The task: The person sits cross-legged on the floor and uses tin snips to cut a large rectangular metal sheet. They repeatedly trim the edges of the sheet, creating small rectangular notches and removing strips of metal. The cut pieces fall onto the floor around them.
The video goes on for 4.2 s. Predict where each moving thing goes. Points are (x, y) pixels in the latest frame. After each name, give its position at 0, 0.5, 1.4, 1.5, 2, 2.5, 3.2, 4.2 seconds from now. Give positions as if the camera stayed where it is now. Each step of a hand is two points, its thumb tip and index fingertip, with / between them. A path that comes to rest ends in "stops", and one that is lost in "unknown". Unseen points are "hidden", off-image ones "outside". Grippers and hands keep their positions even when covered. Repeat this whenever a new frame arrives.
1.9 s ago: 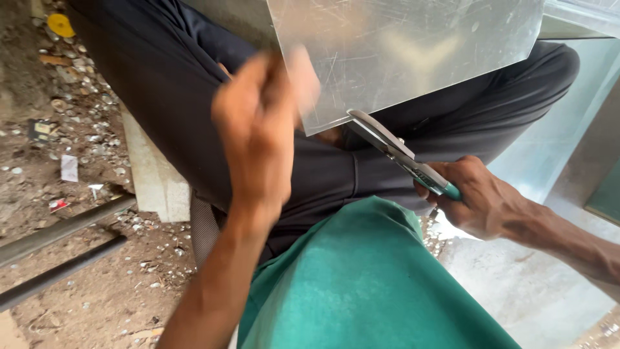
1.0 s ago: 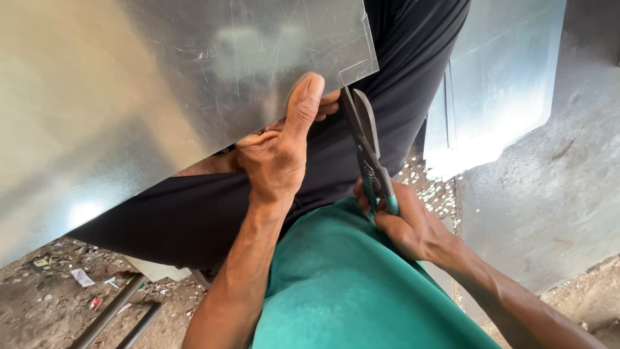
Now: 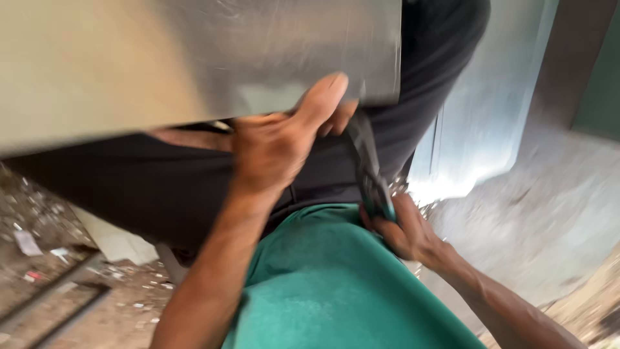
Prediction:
tin snips with green handles: (370, 170) (327, 180) (335, 184) (343, 177) (394, 153) (383, 155) (368, 173) (363, 143)
rectangular metal sheet: (203, 58) (210, 89) (227, 83) (227, 78) (169, 21) (244, 15) outside hidden
left hand: (328, 94)/(326, 106) (223, 184)/(172, 130) (262, 174)/(244, 173) (265, 169)/(240, 169) (301, 111)/(310, 109) (375, 105)/(383, 100) (402, 97)/(396, 92) outside
right hand: (374, 219)/(370, 222) (373, 248)/(332, 196) (362, 224)/(352, 213) (370, 218)/(366, 211) (386, 215)/(374, 186) (372, 214)/(362, 186) (369, 198)/(367, 187) (370, 183)/(370, 173)

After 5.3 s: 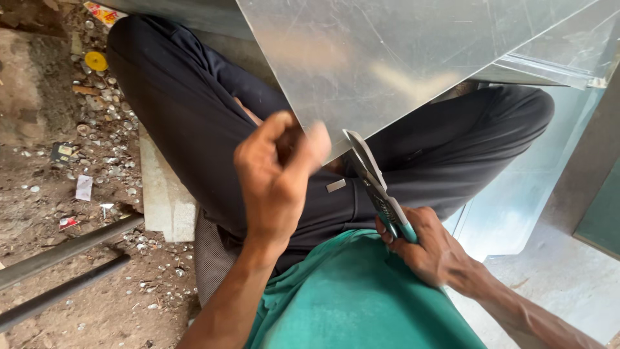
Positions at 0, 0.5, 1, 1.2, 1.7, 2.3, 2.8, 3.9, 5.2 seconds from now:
tin snips with green handles: (378, 189) (394, 197) (408, 209) (410, 205) (407, 202) (406, 204) (418, 206) (406, 217) (422, 227)
rectangular metal sheet: (397, 53) outside (318, 60) (322, 60) (327, 69) (278, 82) (350, 69) (312, 100) (332, 87)
left hand: (317, 119)/(311, 132) (243, 172)/(274, 192) (410, 152)/(409, 145) (411, 154)/(409, 145) (412, 162)/(412, 148) (418, 144)/(407, 136) (420, 158)/(423, 150) (330, 203)/(305, 172) (391, 190)/(384, 171)
right hand: (398, 247)/(388, 240) (410, 248)/(399, 214) (404, 270)/(382, 228) (407, 267)/(388, 218) (404, 253)/(391, 239) (416, 248)/(409, 245) (405, 265)/(388, 230) (448, 281)/(404, 235) (440, 275)/(434, 275)

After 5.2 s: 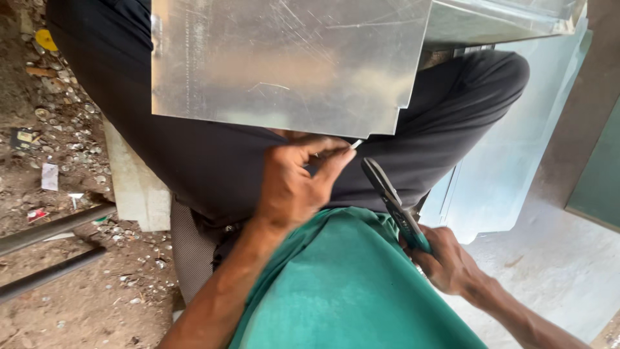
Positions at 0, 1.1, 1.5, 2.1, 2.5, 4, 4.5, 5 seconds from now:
tin snips with green handles: (397, 207) (368, 205) (374, 196) (416, 168) (402, 190) (384, 171) (364, 164) (366, 166)
rectangular metal sheet: (289, 53) (412, 72) outside outside outside outside (387, 13) (394, 38)
left hand: (357, 162)/(349, 143) (322, 121)/(302, 124) (406, 64)/(398, 68) outside (270, 105)/(271, 97) (367, 55)/(364, 76) (320, 98)/(321, 87) outside/(303, 42)
right hand: (415, 254)/(410, 254) (402, 241)/(388, 233) (387, 239)/(383, 223) (420, 220)/(409, 211) (418, 233)/(409, 222) (399, 208)/(395, 210) (370, 226)/(353, 210) (377, 219)/(365, 218)

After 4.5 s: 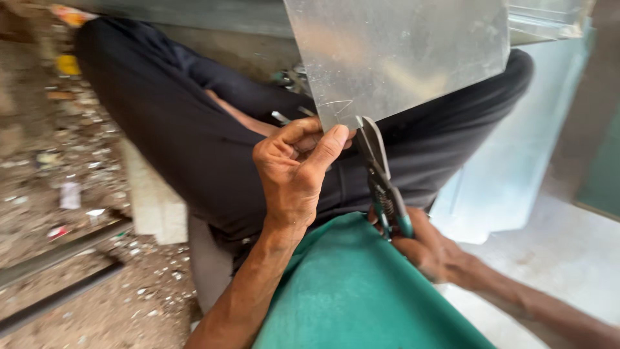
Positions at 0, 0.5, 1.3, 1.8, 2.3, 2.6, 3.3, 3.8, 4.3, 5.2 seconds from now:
tin snips with green handles: (383, 181) (384, 181) (418, 172) (405, 201) (376, 187) (380, 187) (376, 180) (420, 194) (422, 162) (410, 193)
rectangular metal sheet: (397, 48) (406, 66) (329, 41) (297, 46) (337, 72) (335, 78) (324, 73) (313, 52) (352, 2) outside
left hand: (340, 131)/(340, 120) (326, 38)/(321, 79) (430, 111)/(422, 100) (373, 110)/(360, 107) (312, 153)/(290, 143) (315, 152)/(275, 147) (322, 165)/(298, 143) (311, 121)/(299, 123) (430, 111)/(428, 104) (391, 107)/(384, 97)
right hand: (392, 241)/(374, 225) (397, 232)/(386, 232) (417, 229)/(401, 211) (417, 239)/(413, 244) (417, 250)/(380, 198) (414, 243)/(386, 214) (418, 223)/(408, 219) (428, 234)/(419, 234) (409, 221)/(386, 188) (416, 248)/(388, 208)

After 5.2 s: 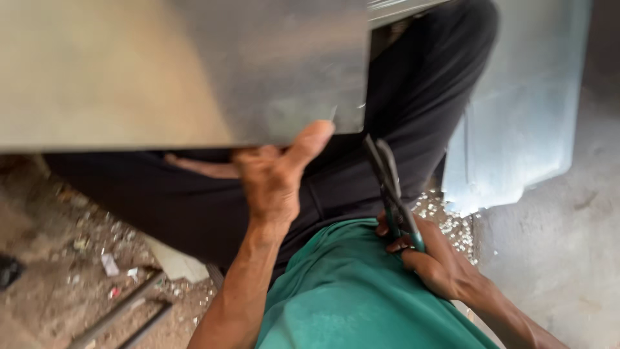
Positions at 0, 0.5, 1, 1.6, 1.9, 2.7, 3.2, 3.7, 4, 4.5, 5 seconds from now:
tin snips with green handles: (392, 197) (362, 174) (380, 191) (401, 193) (375, 189) (378, 187) (379, 186) (365, 167) (302, 202) (298, 197) (334, 204)
rectangular metal sheet: (184, 68) (203, 85) (180, 77) (201, 108) (188, 133) hidden hidden hidden hidden hidden hidden
rectangular metal sheet: hidden hidden hidden hidden hidden outside outside hidden (31, 124) (71, 121) outside
left hand: (318, 137)/(308, 129) (341, 132)/(326, 131) (362, 129)/(348, 139) (296, 204)/(276, 192) (277, 206)/(242, 177) unknown
right hand: (406, 258)/(374, 217) (375, 241)/(356, 213) (397, 247)/(377, 227) (435, 245)/(403, 213) (428, 240)/(396, 207) unknown

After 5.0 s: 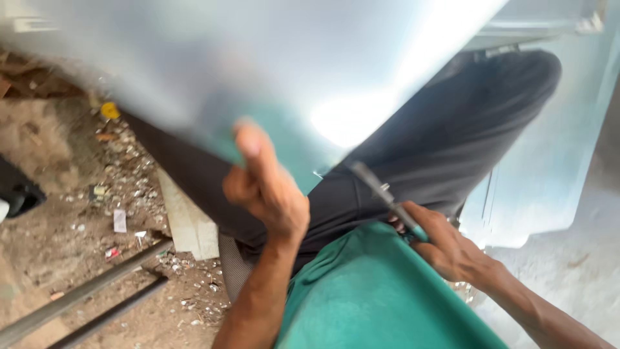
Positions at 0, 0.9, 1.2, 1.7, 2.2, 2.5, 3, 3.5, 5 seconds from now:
tin snips with green handles: (389, 201) (412, 183) (415, 183) (412, 190) (410, 183) (423, 180) (415, 191) (355, 187) (388, 215)
rectangular metal sheet: (262, 63) (363, 69) (395, 56) (281, 86) (366, 72) (384, 71) (330, 96) (210, 145) (366, 110)
left hand: (308, 101)/(311, 129) (395, 139)/(396, 129) (392, 139)/(393, 131) (381, 127)/(370, 129) (400, 134)/(397, 122) (424, 130)/(422, 122) (385, 129)/(385, 129) (268, 188)/(238, 156) (304, 182)/(306, 176)
right hand: (413, 249)/(394, 218) (415, 244)/(396, 217) (443, 230)/(433, 215) (418, 235)/(413, 233) (403, 250)/(384, 218) (409, 237)/(397, 222) (423, 257)/(396, 227) (412, 235)/(372, 211) (414, 256)/(399, 234)

